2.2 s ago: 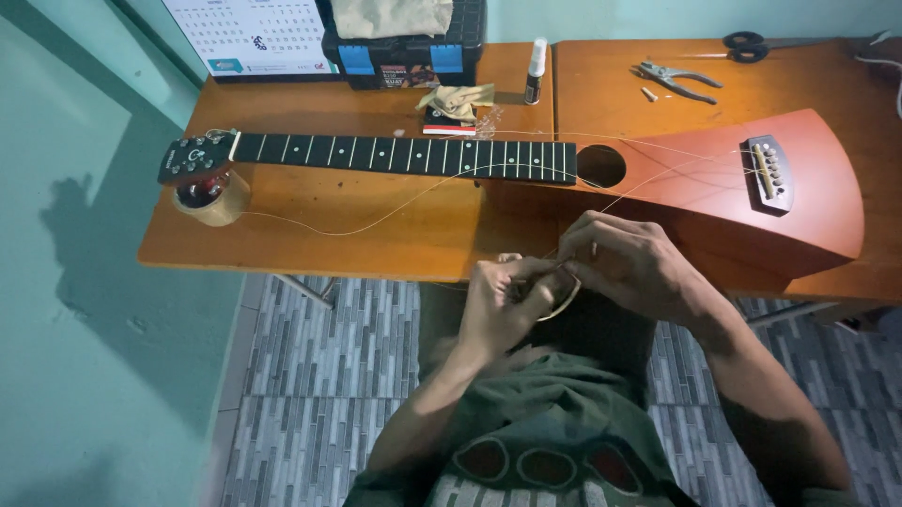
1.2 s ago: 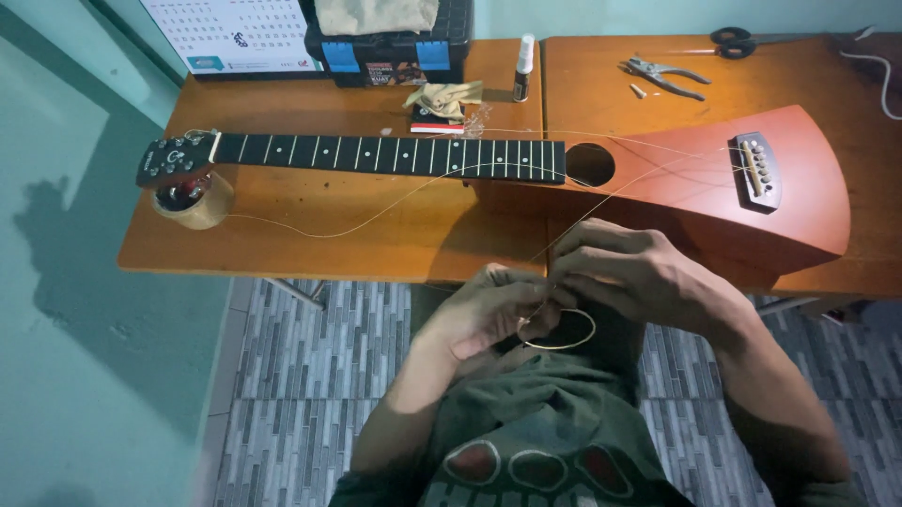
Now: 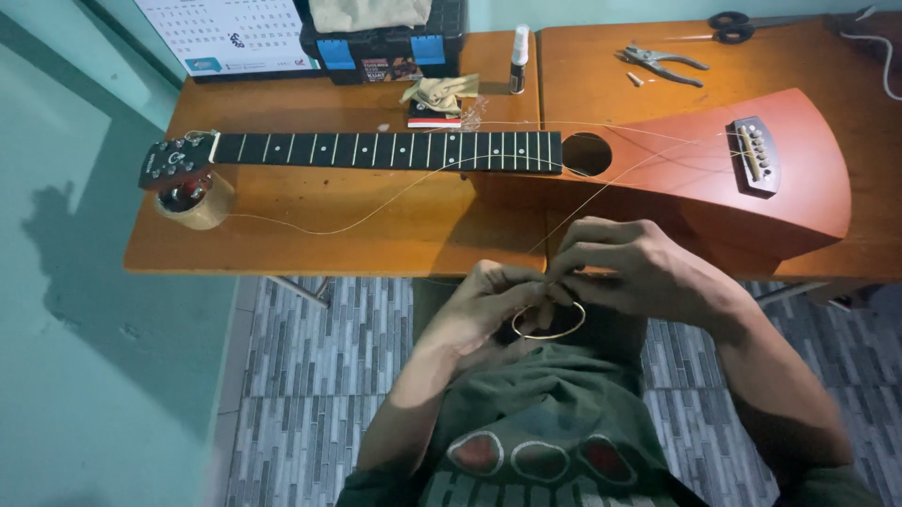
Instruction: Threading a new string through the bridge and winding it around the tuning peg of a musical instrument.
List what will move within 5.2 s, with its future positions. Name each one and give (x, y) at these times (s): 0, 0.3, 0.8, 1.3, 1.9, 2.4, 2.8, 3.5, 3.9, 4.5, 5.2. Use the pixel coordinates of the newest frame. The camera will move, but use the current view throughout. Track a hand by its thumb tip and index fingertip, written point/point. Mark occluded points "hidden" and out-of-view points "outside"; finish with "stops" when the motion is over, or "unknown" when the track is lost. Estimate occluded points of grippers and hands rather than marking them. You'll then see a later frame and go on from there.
coiled bronze guitar string: (548, 320) (535, 314) (542, 310) (528, 308) (535, 306) (522, 261) (512, 251) (487, 251) (508, 243) (528, 246) (528, 248)
left hand: (547, 286)/(558, 296) (543, 284)/(558, 286) (538, 279)/(552, 277) (541, 289)/(547, 283) (533, 272)/(545, 268) (546, 274)/(552, 264) (541, 277)/(542, 269) (546, 271)/(536, 268) (541, 257)/(536, 258) stops
right hand: (559, 289)/(555, 279) (554, 285)/(559, 280) (557, 282)/(557, 274) (563, 294)/(565, 291) (553, 281)/(558, 274) (563, 267)/(557, 259) (562, 277)/(565, 276) (548, 264)/(550, 242) (557, 244)/(547, 231) (555, 244)/(556, 238) (563, 252)/(543, 225)

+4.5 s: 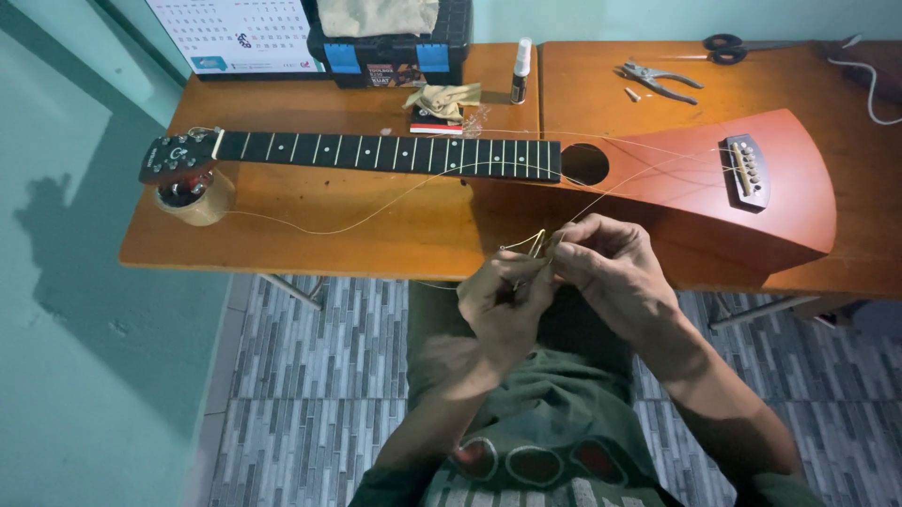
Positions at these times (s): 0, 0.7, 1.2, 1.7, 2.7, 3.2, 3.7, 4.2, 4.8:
coiled bronze guitar string: (530, 249) (530, 251) (535, 250) (532, 248) (523, 246) (507, 250) (515, 252) (504, 255) (517, 257)
left hand: (551, 263)/(546, 269) (547, 260)/(544, 263) (550, 267)/(545, 266) (558, 261)/(553, 265) (555, 260)/(546, 261) (550, 254)/(544, 258) (561, 268)/(552, 266) (562, 283)/(554, 276) (540, 248)/(537, 243)
right hand: (557, 248)/(557, 242) (565, 256)/(545, 229) (566, 258)/(553, 242) (561, 259)/(554, 248) (562, 258)/(544, 233) (556, 256)/(553, 235) (568, 258)/(568, 237) (562, 256)/(560, 237) (558, 247)/(545, 211)

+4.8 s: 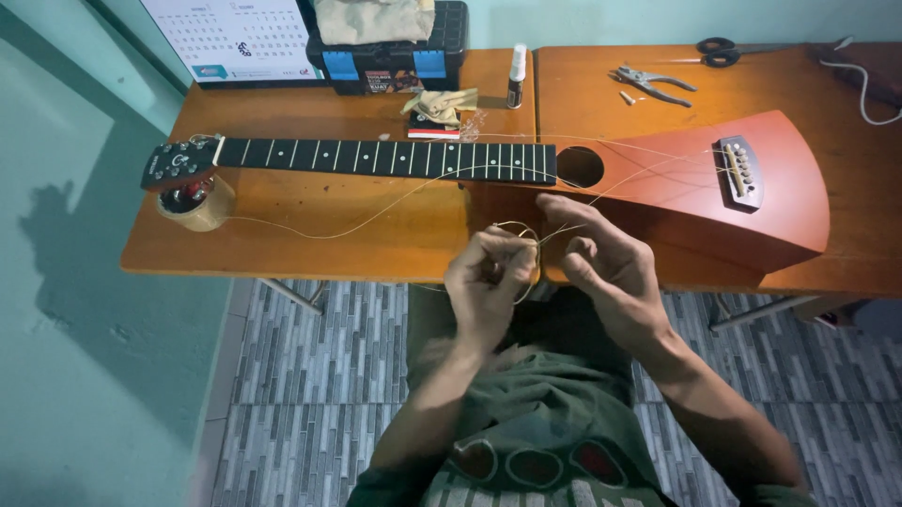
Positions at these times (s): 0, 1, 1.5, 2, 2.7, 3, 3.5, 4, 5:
left hand: (536, 250)/(533, 245) (551, 270)/(548, 263) (557, 265)/(548, 260) (559, 262)/(550, 264) (554, 257)/(546, 259) (558, 264)/(545, 264) (557, 262)/(546, 263) (556, 257)/(549, 253) (551, 262)/(543, 267)
right hand: (552, 248)/(540, 213) (562, 250)/(563, 235) (557, 253)/(564, 242) (550, 252)/(563, 238) (558, 245)/(561, 229) (556, 249)/(560, 234) (560, 247)/(567, 235) (557, 245)/(569, 222) (549, 255)/(548, 224)

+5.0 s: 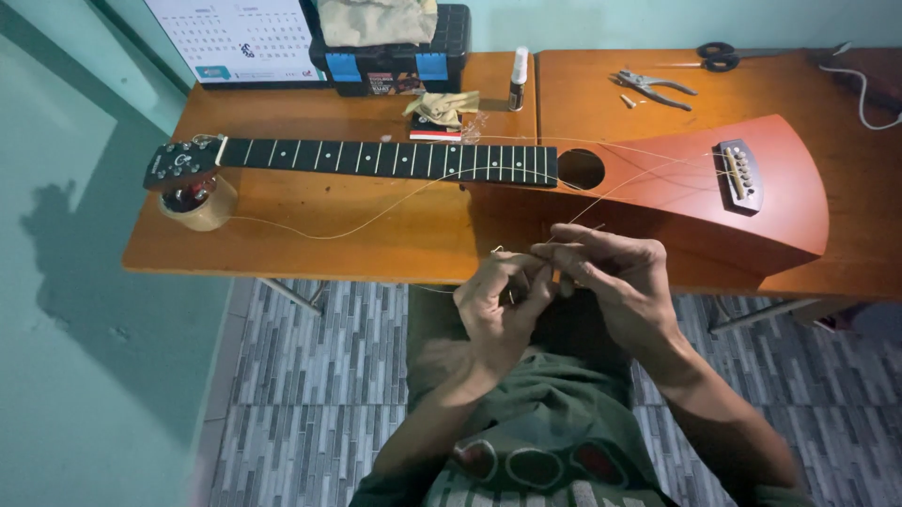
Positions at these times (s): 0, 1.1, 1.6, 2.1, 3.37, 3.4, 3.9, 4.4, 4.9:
coiled bronze guitar string: (505, 265) (503, 259) (520, 276) (487, 261) (501, 260) (505, 258) (545, 299) (528, 284) (540, 278)
left hand: (552, 263)/(544, 268) (554, 269)/(544, 262) (534, 248)/(530, 245) (549, 281)/(545, 259) (551, 289)/(545, 268) (556, 283)/(550, 267) (534, 256)/(534, 243) (515, 244)/(505, 204) (527, 245)/(525, 226)
right hand: (550, 255)/(549, 225) (582, 244)/(586, 219) (571, 243)/(561, 210) (566, 242)/(552, 217) (571, 237)/(572, 203) (575, 233)/(576, 203) (587, 235)/(556, 212) (662, 210)/(586, 194) (570, 249)/(565, 231)

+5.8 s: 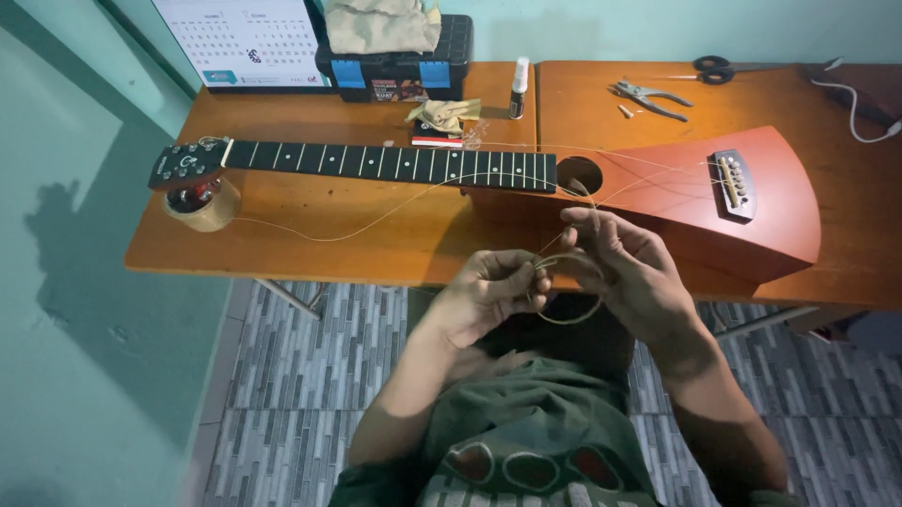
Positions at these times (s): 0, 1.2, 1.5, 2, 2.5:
coiled bronze guitar string: (567, 289) (562, 285) (572, 299) (569, 315) (570, 298)
left hand: (533, 265)/(542, 272) (549, 272)/(552, 268) (552, 269)/(553, 276) (558, 289)/(562, 290) (546, 267)/(559, 267)
right hand: (606, 218)/(567, 209) (576, 260)/(566, 270) (595, 250)/(577, 261) (573, 281)/(551, 270) (580, 267)/(568, 271)

